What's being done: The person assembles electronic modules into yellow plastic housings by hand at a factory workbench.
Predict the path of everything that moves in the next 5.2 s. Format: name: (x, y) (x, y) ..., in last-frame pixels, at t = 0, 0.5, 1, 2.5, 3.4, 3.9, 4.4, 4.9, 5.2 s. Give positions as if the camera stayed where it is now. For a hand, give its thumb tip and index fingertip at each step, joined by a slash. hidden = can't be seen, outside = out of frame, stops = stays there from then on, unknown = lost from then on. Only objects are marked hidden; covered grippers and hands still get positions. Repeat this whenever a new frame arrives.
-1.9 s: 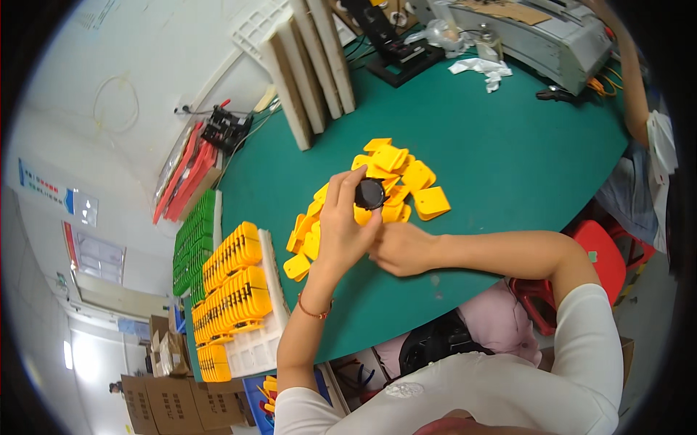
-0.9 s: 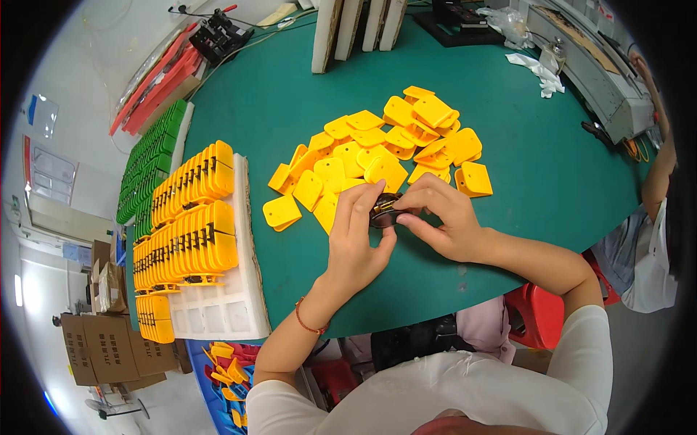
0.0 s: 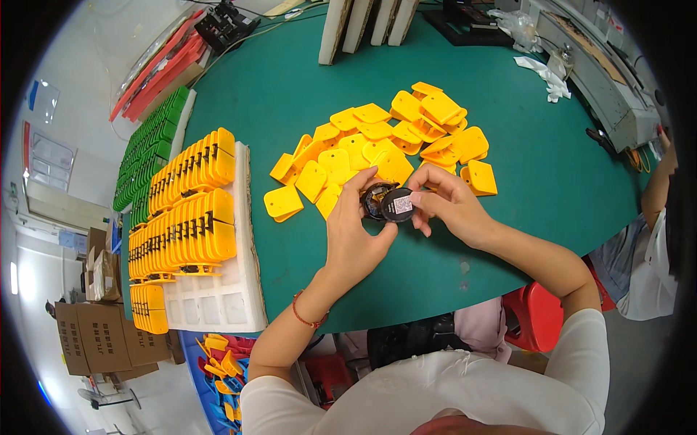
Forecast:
black round smartwatch module: (387, 202) (399, 191) (400, 186) (401, 194) (403, 200) (417, 224) (415, 217) (412, 229) (409, 208)
left hand: (390, 220)/(375, 171) (394, 219)/(387, 171) (368, 190)/(374, 159) (382, 199)/(390, 173) (395, 213)/(395, 184) (403, 231)/(404, 216) (409, 227)/(407, 208) (407, 232)/(407, 216) (405, 222)/(401, 197)
right hand: (413, 200)/(411, 196) (423, 179)/(419, 179) (427, 183)/(423, 173) (417, 190)/(420, 186) (413, 200)/(428, 186) (416, 228)/(431, 222) (417, 228)/(425, 214) (416, 238)/(424, 223) (409, 221)/(420, 203)

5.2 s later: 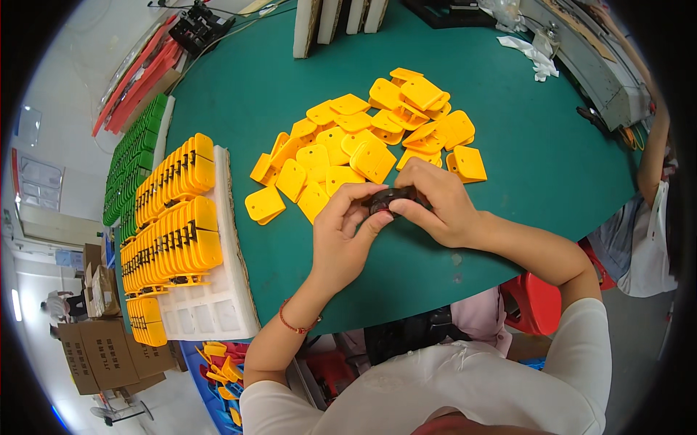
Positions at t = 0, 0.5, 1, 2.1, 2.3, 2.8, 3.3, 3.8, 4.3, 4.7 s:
black round smartwatch module: (393, 201) (377, 198) (389, 203) (388, 210) (391, 210) (391, 211) (389, 214) (389, 216) (389, 213) (390, 207)
left hand: (389, 216)/(383, 191) (377, 210)/(361, 185) (385, 215)/(378, 191) (378, 214)/(376, 201) (379, 213)/(377, 203) (380, 214)/(376, 205) (378, 215)/(375, 204) (378, 216)/(376, 206) (378, 214)/(375, 204) (379, 213)/(377, 199)
right hand: (394, 215)/(404, 195) (399, 219)/(401, 176) (395, 204)/(396, 192) (395, 206)/(399, 201) stops

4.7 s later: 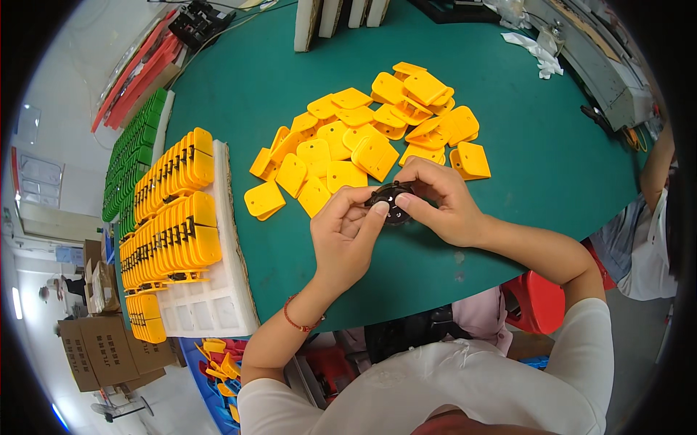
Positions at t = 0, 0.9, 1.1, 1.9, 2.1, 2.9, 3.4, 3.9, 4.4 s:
black round smartwatch module: (392, 203) (380, 195) (367, 187) (345, 180) (336, 176) (359, 180) (346, 175) (327, 173) (331, 171)
yellow plastic clip: (423, 156) (423, 156) (414, 163) (391, 165) (394, 158) (403, 171) (379, 175) (345, 201) (336, 204)
yellow plastic clip: (427, 133) (427, 133) (427, 133) (427, 133) (427, 133) (427, 133) (427, 133) (427, 133) (404, 200)
left hand: (381, 210)/(379, 196) (369, 200)/(366, 185) (352, 190)/(354, 176) (345, 188)/(341, 173) (338, 182)/(328, 167) (359, 194)/(345, 174) (341, 184)/(332, 164) (320, 178)/(330, 158) (324, 183)/(332, 154)
right hand: (402, 201)/(399, 194) (412, 176)/(405, 159) (417, 171)/(405, 143) (411, 175)/(400, 157) (411, 173)/(408, 153) (417, 178)/(426, 158) (399, 202)/(408, 156) (403, 205)/(395, 177) (397, 221)/(397, 182)

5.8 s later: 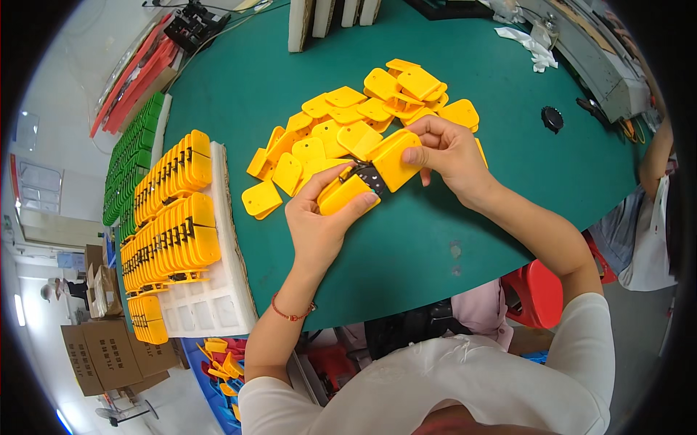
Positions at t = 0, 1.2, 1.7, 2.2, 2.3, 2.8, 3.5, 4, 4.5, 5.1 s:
black round smartwatch module: (369, 179) (138, 321) (145, 319) hidden hidden hidden hidden hidden hidden hidden
black round smartwatch module: (552, 119) (552, 119) (552, 119) (552, 119) (552, 119) (552, 119) (508, 97) (371, 178) (366, 181) (355, 175)
yellow plastic clip: (345, 196) (133, 313) (147, 328) hidden hidden hidden hidden hidden hidden hidden
yellow plastic clip: (396, 159) (147, 308) (144, 308) hidden hidden hidden hidden hidden hidden hidden
left hand: (372, 197)/(353, 169) (153, 320)/(144, 326) (156, 311)/(129, 331) (130, 308)/(110, 325) (129, 284)/(93, 280) (547, 146)/(528, 91) (493, 113)/(509, 57) (374, 191)/(352, 150) (379, 196)/(351, 148) (354, 183)/(337, 147)
right hand: (401, 152)/(401, 139) (407, 151)/(385, 138) (399, 167)/(382, 148) (384, 179)/(370, 156) (372, 186)/(359, 160) (353, 198)/(343, 166) (370, 194)/(364, 169) (392, 191)/(401, 167) (389, 200)/(399, 177) (385, 213)/(389, 186)

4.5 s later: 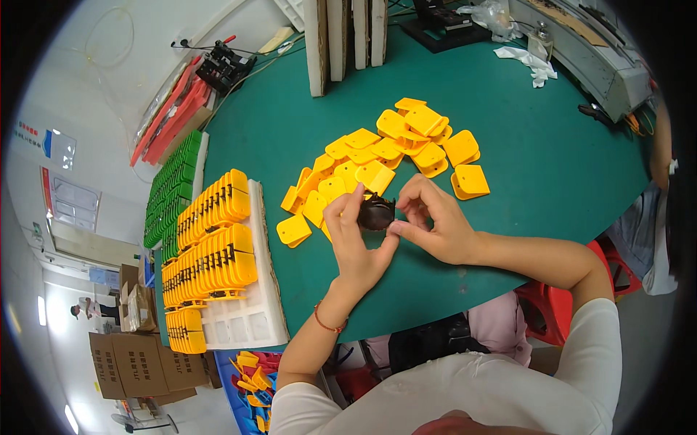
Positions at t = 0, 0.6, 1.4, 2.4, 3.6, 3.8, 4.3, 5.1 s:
black round smartwatch module: (376, 213) (366, 209) (378, 212) (393, 186) (392, 189) (390, 197) (392, 201) (392, 208)
left hand: (391, 225)/(362, 187) (366, 215)/(353, 186) (356, 202)/(375, 190) (373, 223)/(344, 190) (351, 216)/(355, 188) (369, 206)/(381, 190) (366, 206)/(379, 186) (375, 213)/(384, 190)
right hand: (397, 228)/(405, 208) (395, 240)/(397, 217) (399, 231)/(399, 220) (411, 179)/(415, 175) (412, 181)/(413, 175) (410, 188)/(409, 182) (411, 190)/(413, 185) (406, 202)/(410, 195)

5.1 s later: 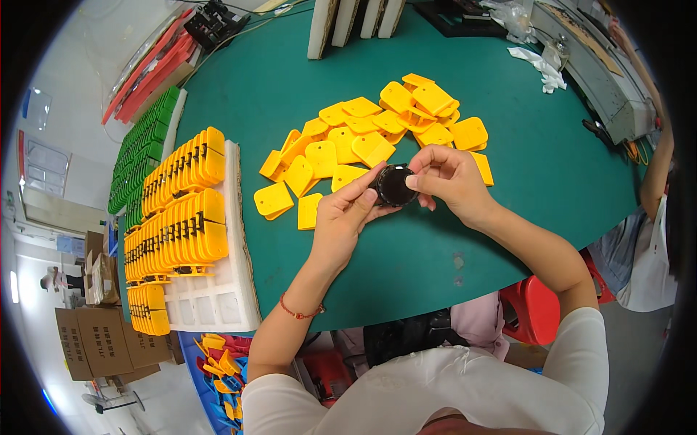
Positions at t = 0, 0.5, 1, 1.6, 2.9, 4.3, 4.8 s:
black round smartwatch module: (394, 186) (394, 186) (391, 192) (400, 204) (386, 202) (397, 209) (397, 210)
left hand: (374, 190)/(384, 166) (375, 190)/(385, 166) (387, 204)/(386, 175) (395, 212)/(395, 192) (397, 212)/(388, 184) (389, 211)/(381, 200) (388, 213)/(380, 204)
right hand: (410, 182)/(414, 175) (409, 184)/(415, 175) (408, 188)/(422, 170) (407, 218)/(413, 200) (412, 188)/(414, 169) (404, 203)/(409, 201) (403, 202)/(411, 203)

